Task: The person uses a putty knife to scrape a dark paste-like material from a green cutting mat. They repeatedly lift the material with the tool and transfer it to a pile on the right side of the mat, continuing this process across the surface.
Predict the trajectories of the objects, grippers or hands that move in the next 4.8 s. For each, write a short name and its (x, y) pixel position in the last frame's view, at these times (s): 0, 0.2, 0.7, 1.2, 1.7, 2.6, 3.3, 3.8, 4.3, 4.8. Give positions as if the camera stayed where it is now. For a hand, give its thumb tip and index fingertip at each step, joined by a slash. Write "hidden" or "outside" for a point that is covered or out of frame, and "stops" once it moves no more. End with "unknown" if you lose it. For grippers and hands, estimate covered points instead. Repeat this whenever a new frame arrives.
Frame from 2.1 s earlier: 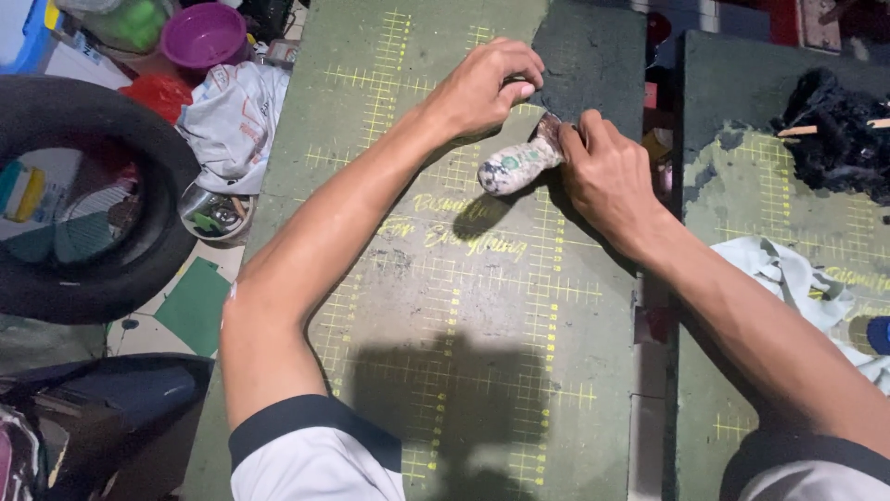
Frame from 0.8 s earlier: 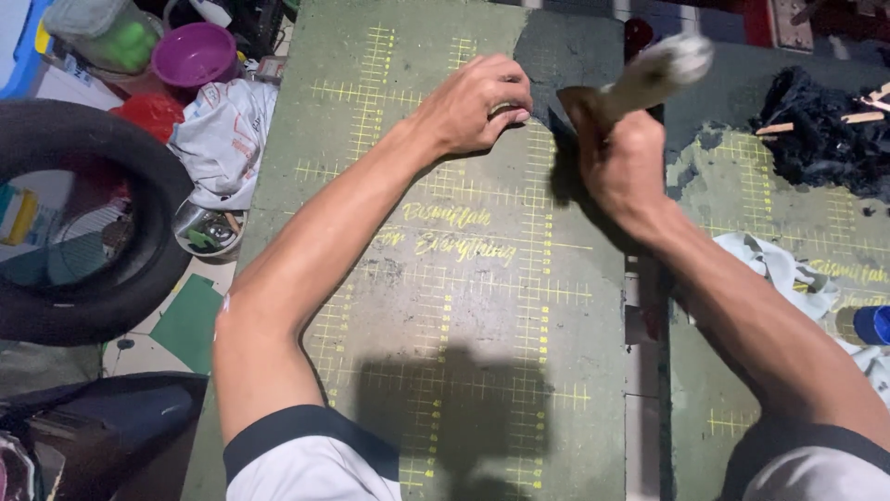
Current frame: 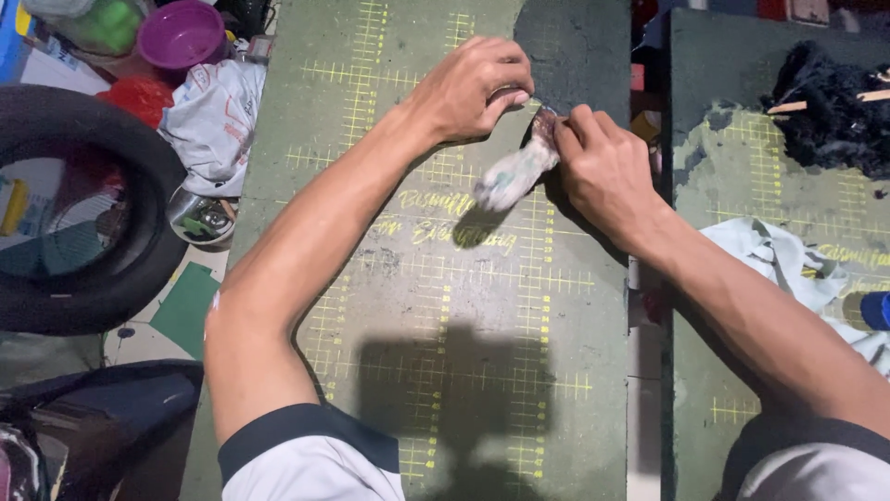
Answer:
putty knife with paint-stained white handle: (528, 161) (603, 79) (539, 177) (514, 144) (523, 163) (512, 156) (512, 145) stops
left hand: (524, 99)/(524, 95) (524, 98)/(526, 96) (523, 96)/(525, 94) (522, 96)/(527, 90) (517, 89)/(525, 89) (515, 86)/(525, 86) stops
right hand: (568, 140)/(569, 134) (596, 111)/(586, 118) (562, 136)/(558, 126) (564, 131)/(559, 125) (561, 132)/(559, 131) (555, 127)/(553, 129) (553, 123)/(550, 119) (553, 119)/(549, 113) (557, 121)/(552, 121) (561, 129)/(559, 140)

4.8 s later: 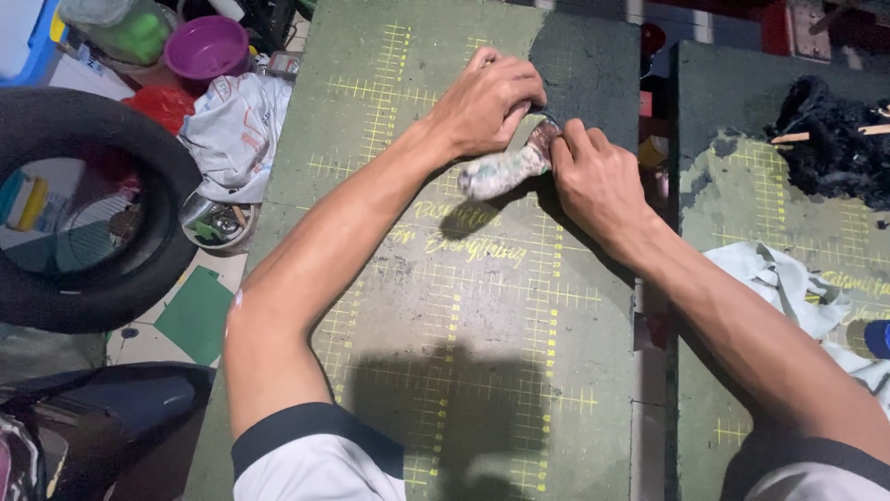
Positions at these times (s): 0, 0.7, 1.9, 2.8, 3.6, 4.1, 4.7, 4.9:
putty knife with paint-stained white handle: (520, 163) (537, 174) (516, 141) (526, 145) (497, 164) (498, 170) (507, 154) (495, 150)
left hand: (525, 104)/(540, 105) (533, 95)/(534, 92) (533, 104)/(530, 95) (543, 109)/(534, 105) (524, 71)/(528, 72) stops
right hand: (573, 150)/(571, 160) (567, 151)/(570, 142) (572, 138)/(571, 149) (577, 139)/(571, 129) (542, 147)/(541, 145) (540, 142)/(538, 144) (543, 137)/(543, 140) (545, 134)/(542, 137)

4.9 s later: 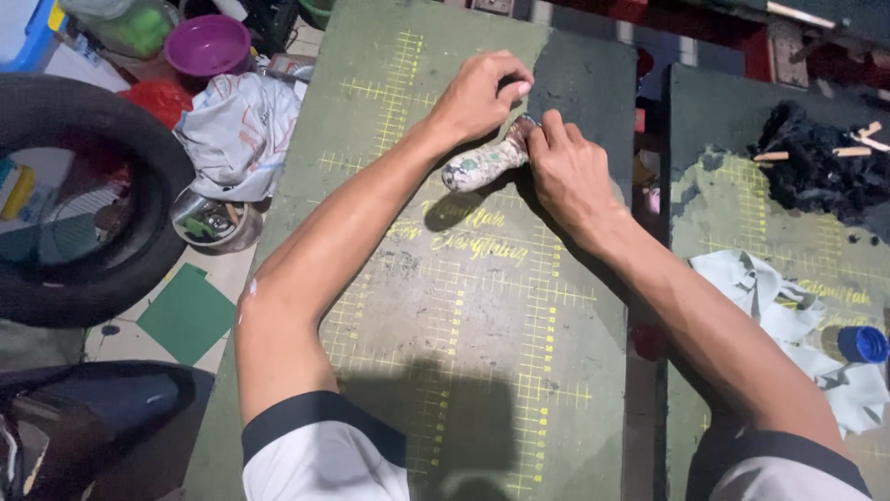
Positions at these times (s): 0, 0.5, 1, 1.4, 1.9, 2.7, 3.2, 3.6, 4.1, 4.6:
putty knife with paint-stained white handle: (499, 156) (511, 159) (649, 43) (532, 31) (465, 81) (468, 63) (460, 66) (460, 69) (468, 58) (465, 68)
left hand: (525, 84)/(529, 87) (522, 75)/(534, 69) (582, 101)/(591, 44) (574, 48)/(542, 89) (507, 87)/(510, 69) (510, 79)/(515, 67) (505, 74)/(510, 62) (499, 78)/(509, 66) (507, 70)/(512, 60) (505, 82)/(509, 73)
right hand: (547, 143)/(545, 145) (541, 139)/(543, 130) (589, 85)/(590, 88) (535, 132)/(549, 89) (599, 118)/(596, 89) stops

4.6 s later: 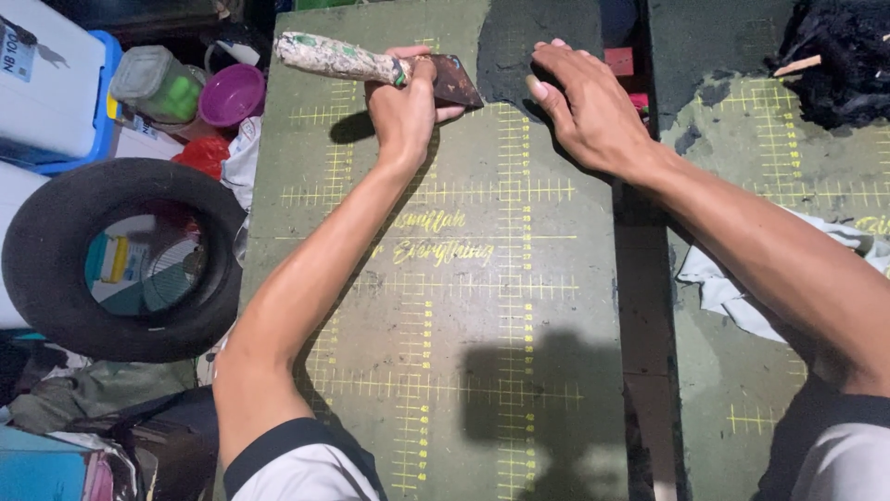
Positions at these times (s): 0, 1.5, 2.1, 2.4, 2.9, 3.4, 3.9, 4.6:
left hand: (431, 72)/(435, 60) (439, 61)/(441, 49) (423, 72)/(418, 63) (436, 64)/(426, 65) (438, 56)/(434, 69) (440, 60)/(436, 71) (442, 60)/(439, 80) (434, 85)/(414, 73)
right hand: (535, 86)/(533, 55) (533, 89)/(534, 55) (539, 84)/(536, 53) (538, 87)/(532, 58) (511, 131)/(569, 6) (514, 114)/(601, 6) (518, 107)/(599, 10) (523, 102)/(596, 7)

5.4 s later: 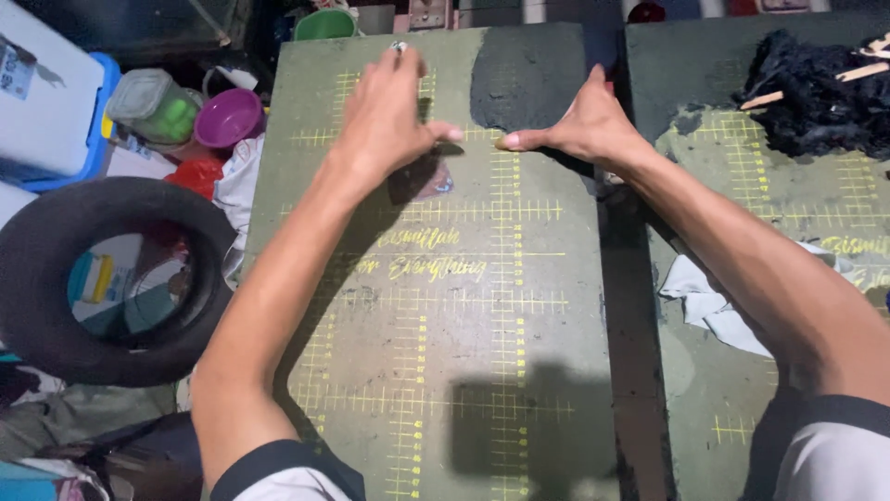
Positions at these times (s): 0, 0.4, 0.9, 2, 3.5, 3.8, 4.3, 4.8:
left hand: (465, 140)/(422, 73) (510, 162)/(566, 59) (518, 144)/(561, 72) (522, 116)/(549, 59) (500, 142)/(541, 62) (502, 124)/(538, 64) (493, 139)/(537, 58) (499, 117)/(533, 67)
right hand: (503, 142)/(601, 69) (513, 135)/(598, 85) (517, 128)/(598, 89) (517, 126)/(610, 55) (511, 122)/(589, 24) (512, 117)/(568, 37) (505, 121)/(566, 26) (524, 80)/(566, 29)

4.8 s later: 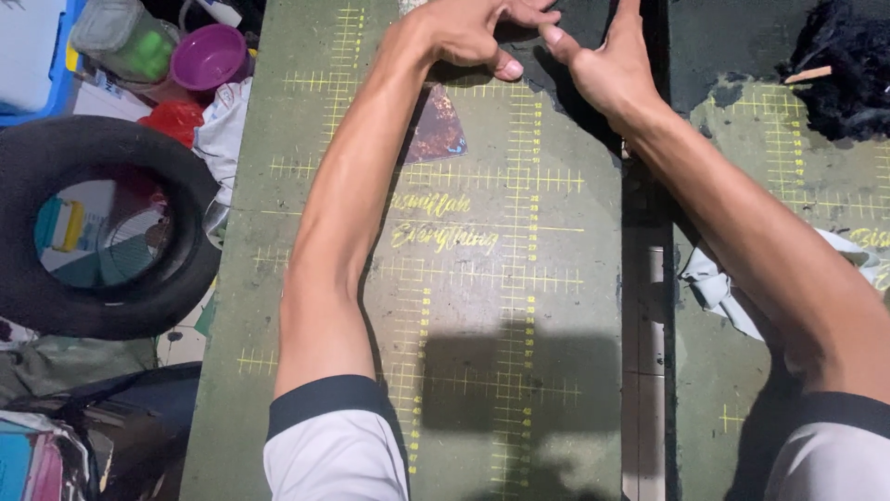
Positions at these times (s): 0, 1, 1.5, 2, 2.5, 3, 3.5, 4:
left hand: (515, 76)/(557, 19) outside/(527, 27) outside/(525, 23) outside/(525, 23) (528, 32)/(522, 41) (529, 19)/(522, 37) (524, 31)/(523, 37) (525, 33)/(522, 38)
right hand: (548, 33)/outside (501, 75)/(510, 60) (506, 58)/(530, 66) (565, 72)/(563, 84) (543, 71)/(551, 79) (548, 87)/(549, 93) (554, 102)/(565, 111) (580, 95)/(593, 107)

